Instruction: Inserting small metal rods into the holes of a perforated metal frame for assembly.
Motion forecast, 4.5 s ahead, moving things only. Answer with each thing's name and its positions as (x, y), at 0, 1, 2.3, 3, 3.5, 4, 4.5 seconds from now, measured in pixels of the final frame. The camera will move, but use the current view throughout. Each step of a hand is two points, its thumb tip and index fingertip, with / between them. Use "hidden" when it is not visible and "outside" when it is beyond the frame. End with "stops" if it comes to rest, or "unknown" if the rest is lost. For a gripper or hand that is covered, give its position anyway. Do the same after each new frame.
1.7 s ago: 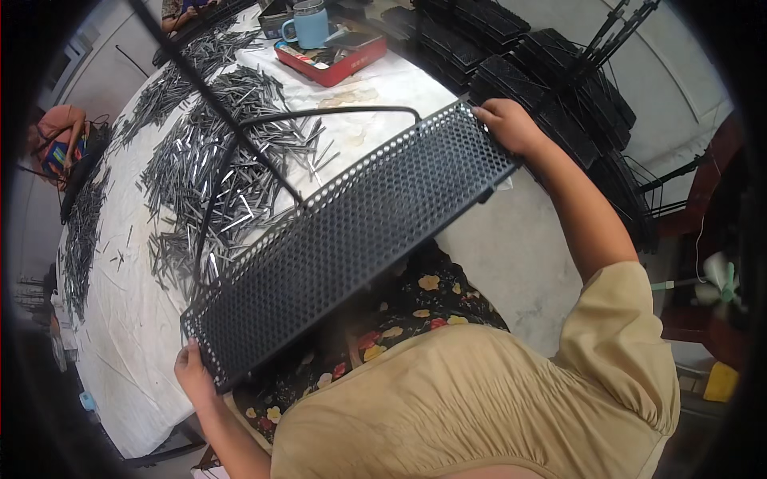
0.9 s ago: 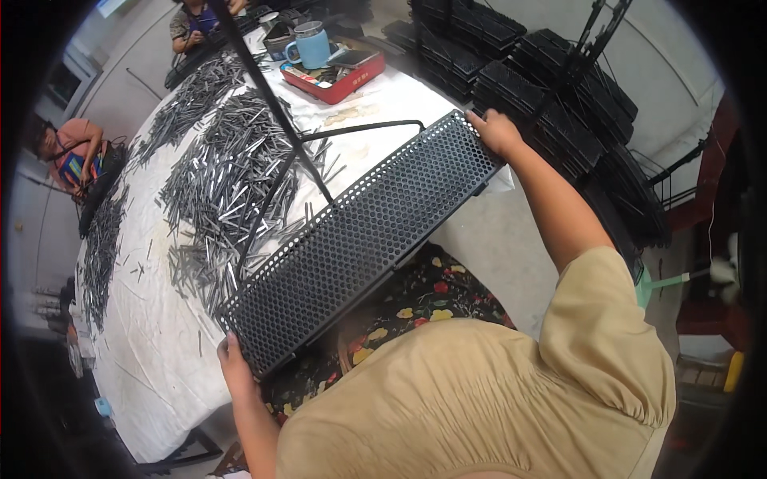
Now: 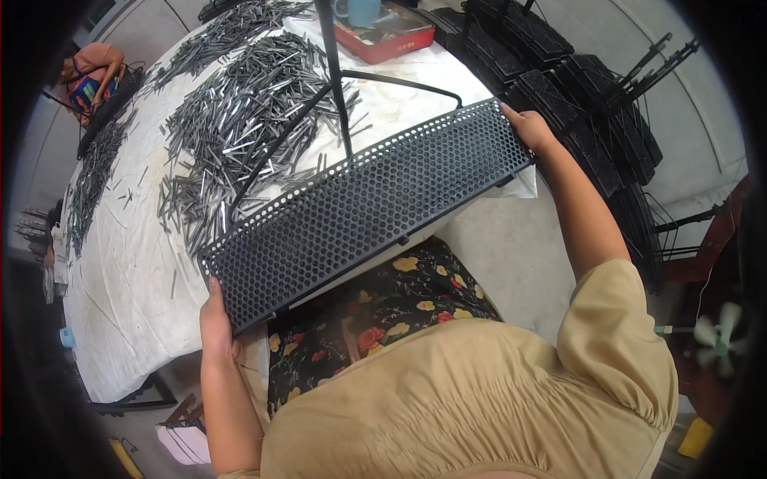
black perforated metal frame: (374, 206) (383, 211) (395, 210) (407, 216) (410, 223) stops
left hand: (212, 277)/(236, 279) (225, 287)/(248, 289) (251, 276)/(265, 296) (230, 240)/(179, 229) (204, 182)/(191, 186) (262, 120)/(232, 100) (251, 111)/(243, 108)
right hand: (499, 105)/(510, 126) (509, 105)/(515, 128) (524, 95)/(513, 111) (488, 112)/(492, 99) (488, 116)/(493, 104) (485, 120)/(490, 104) (481, 120)/(487, 106)

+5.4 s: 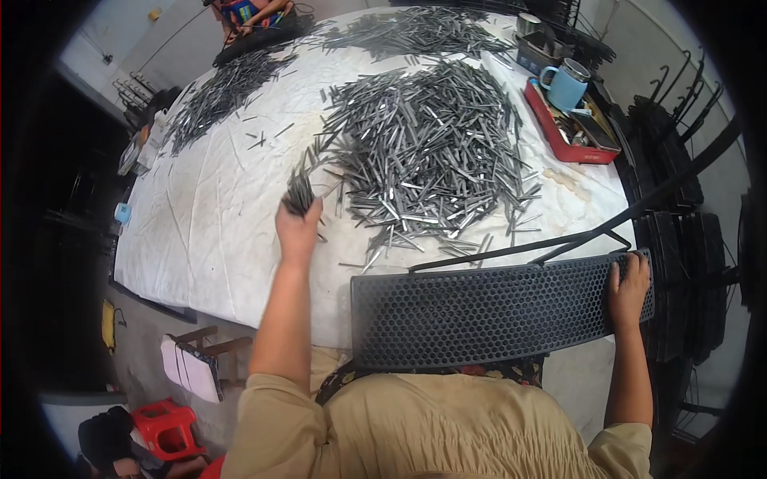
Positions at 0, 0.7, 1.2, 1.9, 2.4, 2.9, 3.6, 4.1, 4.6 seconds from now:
black perforated metal frame: (509, 314) (511, 299) (515, 293) (484, 328) stops
bundle of small metal rods: (300, 194) (318, 208) (292, 214) (336, 359) (335, 352) (325, 340) (324, 351) (350, 357) (341, 357)
small metal rod: hidden hidden hidden (373, 330) (371, 276) hidden hidden hidden hidden
left hand: (321, 201)/(313, 203) (334, 212)/(312, 193) (310, 217)/(310, 214) (361, 374)/(362, 367) (357, 365)/(358, 358) (344, 346)/(343, 344) (343, 364)/(345, 359) (369, 374)/(372, 363) (363, 369)/(365, 362)
right hand: (618, 266)/(629, 255) (622, 260)/(630, 251) (628, 262)/(633, 256) (382, 309)/(383, 298) (374, 274)/(374, 269) (338, 285)/(337, 278) (359, 281)/(353, 268) (377, 273)/(372, 267) (378, 294)/(377, 286)

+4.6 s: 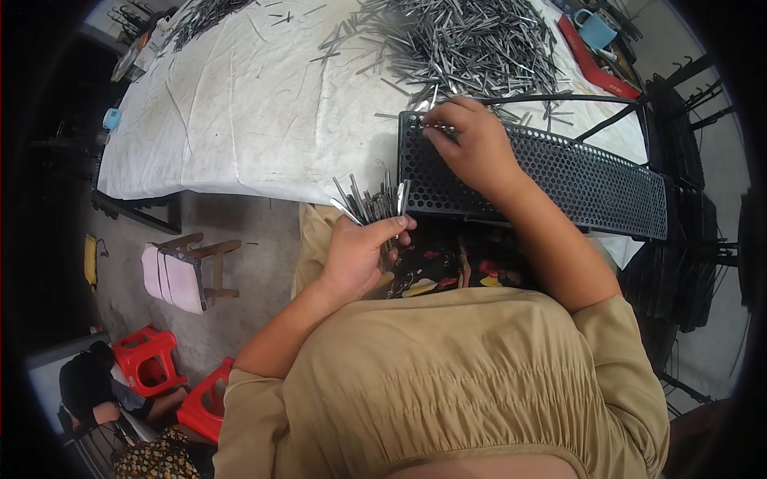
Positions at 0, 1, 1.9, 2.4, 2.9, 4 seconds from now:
right hand: (431, 132)/(430, 123) (412, 194)/(409, 175) (441, 110)/(440, 94) (441, 111)/(442, 94) (448, 109)/(446, 94) (449, 119)/(448, 105)

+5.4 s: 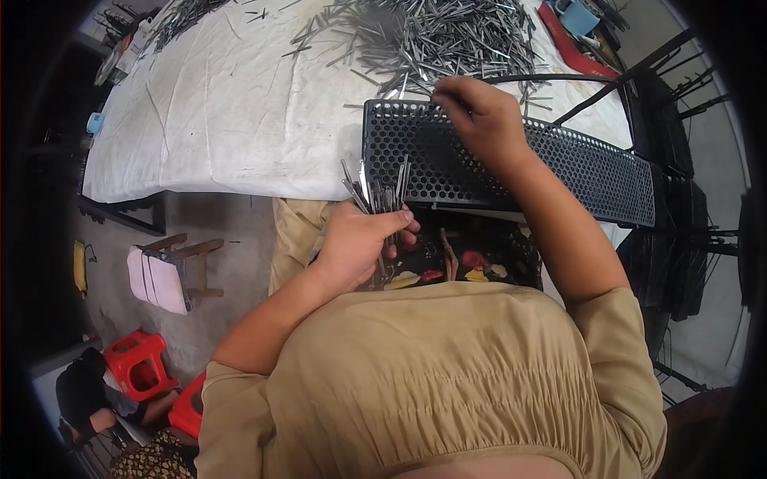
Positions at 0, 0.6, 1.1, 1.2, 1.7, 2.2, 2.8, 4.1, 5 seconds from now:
few small metal rods: hidden hidden hidden (411, 185) (419, 181) (456, 109) (460, 109) (465, 115) hidden
left hand: (408, 213)/(410, 216) (408, 214)/(411, 218) (410, 216)/(410, 218) (415, 217)/(416, 218) (417, 214)/(419, 213) (417, 214)/(417, 213) (417, 215)/(417, 219) (420, 220)/(422, 211) (426, 219)/(429, 210)
right hand: (443, 99)/(445, 87) (431, 103)/(429, 92) (426, 132)/(426, 121) (419, 154)/(414, 148) (428, 164)/(424, 148) (471, 100)/(472, 90) (464, 106)/(461, 96) (461, 124)/(460, 108) (423, 201)/(415, 183)

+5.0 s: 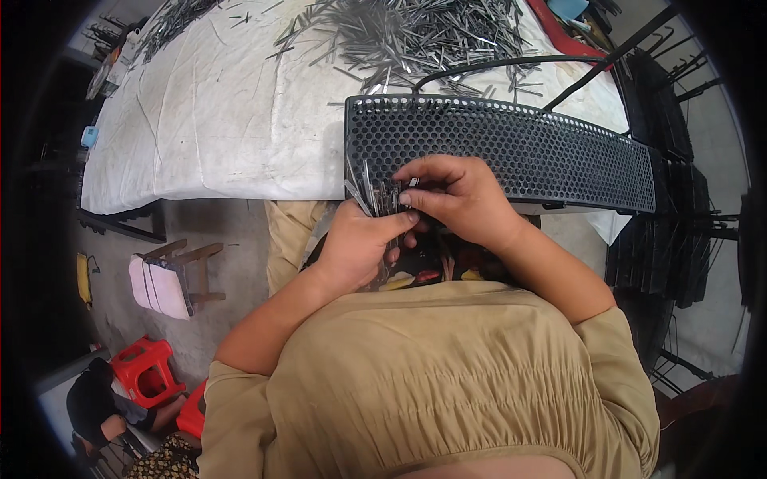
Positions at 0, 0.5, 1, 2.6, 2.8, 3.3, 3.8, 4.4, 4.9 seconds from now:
bundle of small metal rods: (379, 201) (374, 198) (375, 196) (376, 196) (376, 195) (374, 195) (376, 196) (394, 216) (408, 232)
few small metal rods: (407, 192) (420, 179) (461, 101) (472, 105) (470, 105) (472, 101) hidden hidden hidden
left hand: (413, 214)/(416, 204) (411, 213)/(411, 207) (408, 211)/(406, 209) (408, 212)/(405, 209) (408, 213)/(406, 209) (407, 212)/(406, 208) (410, 212)/(407, 207) (433, 250)/(439, 231) (432, 256)/(436, 233)
right hand: (408, 196)/(399, 178) (432, 153)/(429, 142) (475, 90)/(477, 79) (480, 97)/(477, 84) (479, 96)/(476, 84) (478, 94)/(474, 81) (477, 103)/(473, 90) (390, 231)/(374, 212) (401, 202)/(391, 182)

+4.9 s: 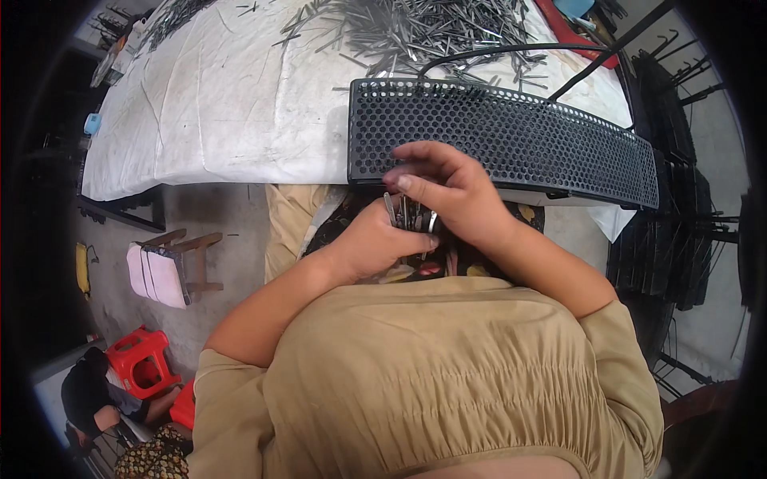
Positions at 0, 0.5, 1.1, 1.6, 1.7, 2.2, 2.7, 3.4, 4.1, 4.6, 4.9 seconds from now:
bundle of small metal rods: (410, 216) (445, 221) (443, 220) (446, 218) (446, 215) (438, 212) (435, 210) (422, 207) stops
small metal rod: hidden (439, 198) (465, 164) (494, 91) (493, 97) hidden hidden hidden hidden hidden hidden
few small metal rods: hidden hidden hidden hidden hidden hidden hidden (490, 151) (510, 94) (517, 93) (518, 95)
left hand: (435, 240)/(438, 217) (463, 252)/(461, 237) (463, 245)/(460, 235) (464, 240)/(460, 237) (464, 236)/(460, 230) (463, 230)/(461, 221) (456, 229)/(454, 220) (448, 220)/(449, 215) stops
right hand: (404, 183)/(394, 163) (452, 192)/(439, 181) (485, 134)/(486, 127) (504, 91)/(507, 84) (503, 94)/(506, 87) (462, 194)/(458, 176) (510, 90)/(519, 85) (499, 132)/(498, 122) (518, 91)/(521, 83) (521, 89)/(519, 70) (523, 92)/(520, 70)

